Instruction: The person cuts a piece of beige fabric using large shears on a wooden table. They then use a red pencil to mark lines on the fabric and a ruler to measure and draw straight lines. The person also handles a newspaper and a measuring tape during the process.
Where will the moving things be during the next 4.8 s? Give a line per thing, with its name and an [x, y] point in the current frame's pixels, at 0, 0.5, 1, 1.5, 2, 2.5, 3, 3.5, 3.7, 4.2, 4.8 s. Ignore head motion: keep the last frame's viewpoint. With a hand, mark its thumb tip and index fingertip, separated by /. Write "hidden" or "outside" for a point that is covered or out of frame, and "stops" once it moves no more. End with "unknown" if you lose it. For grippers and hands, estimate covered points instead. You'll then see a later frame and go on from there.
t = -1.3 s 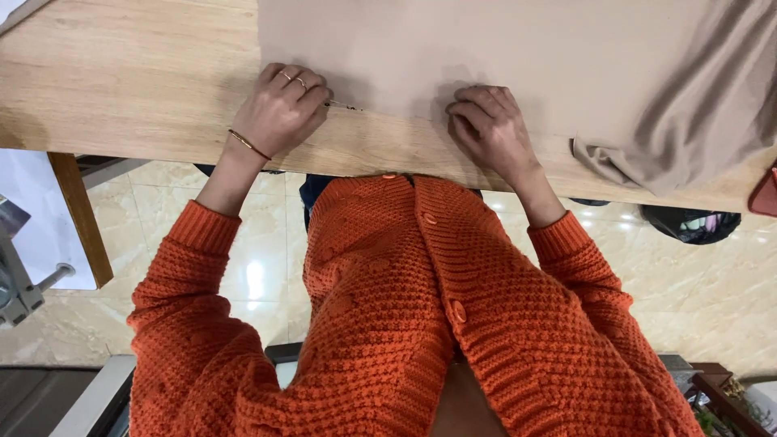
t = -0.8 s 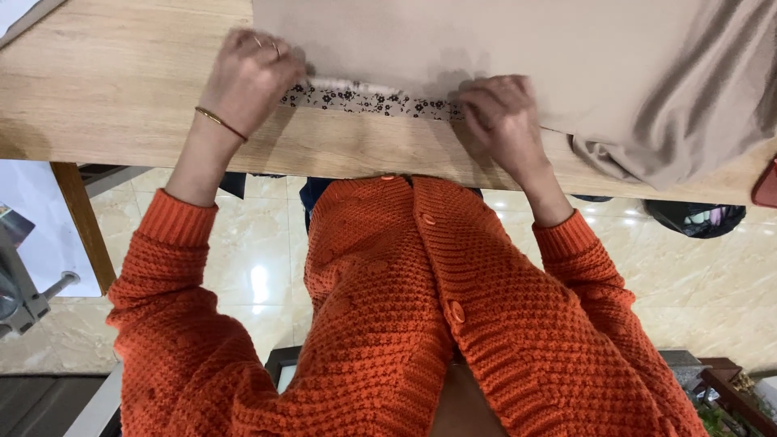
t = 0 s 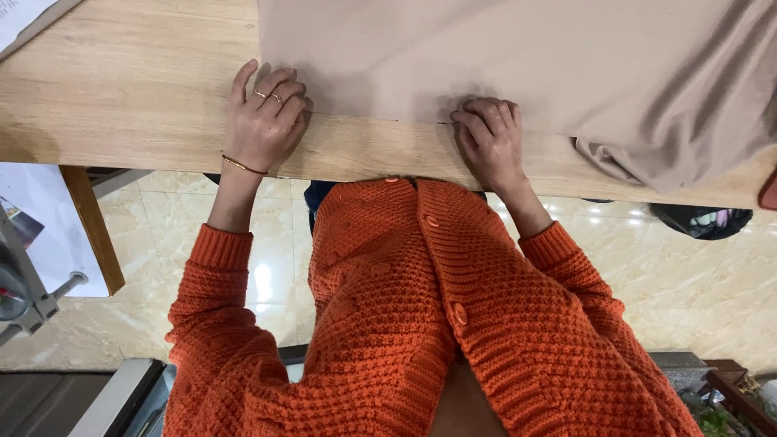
large beige fabric: [510, 51] [518, 39] [529, 16] [551, 20] [569, 8] [522, 34] [519, 62] [505, 51] [515, 54] [500, 53] [503, 39]
left hand: [303, 96]/[304, 104] [468, 68]/[464, 11] outside outside outside [380, 68]/[360, 16] [351, 102]/[347, 64] [324, 106]/[333, 96] [297, 111]/[300, 96] [273, 95]/[276, 100] [280, 104]/[281, 99]
right hand: [460, 117]/[455, 115] [483, 89]/[490, 60] [504, 73]/[544, 30] [469, 12]/outside outside [518, 12]/outside [437, 115]/[451, 71] [585, 137]/[587, 124] [583, 132]/[587, 129] [583, 128]/[573, 121] [544, 123]/[551, 105]

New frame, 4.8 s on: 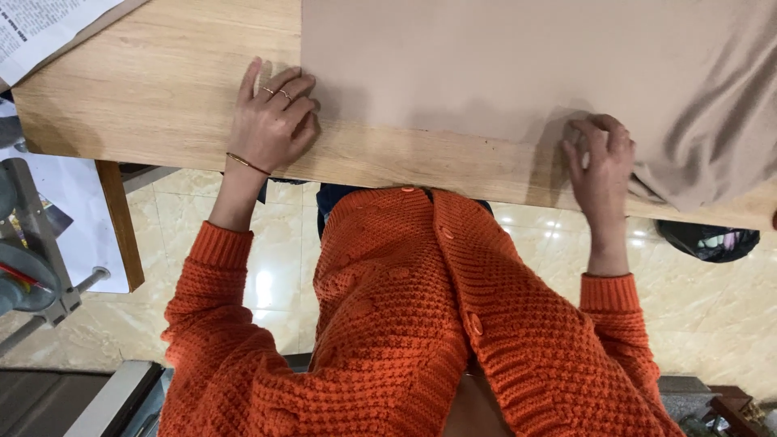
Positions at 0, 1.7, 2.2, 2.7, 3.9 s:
large beige fabric: [534, 58] [583, 32] [601, 37] [597, 35] [570, 31]
left hand: [317, 111]/[318, 106] outside outside outside outside
right hand: [568, 140]/[576, 123] outside outside unknown

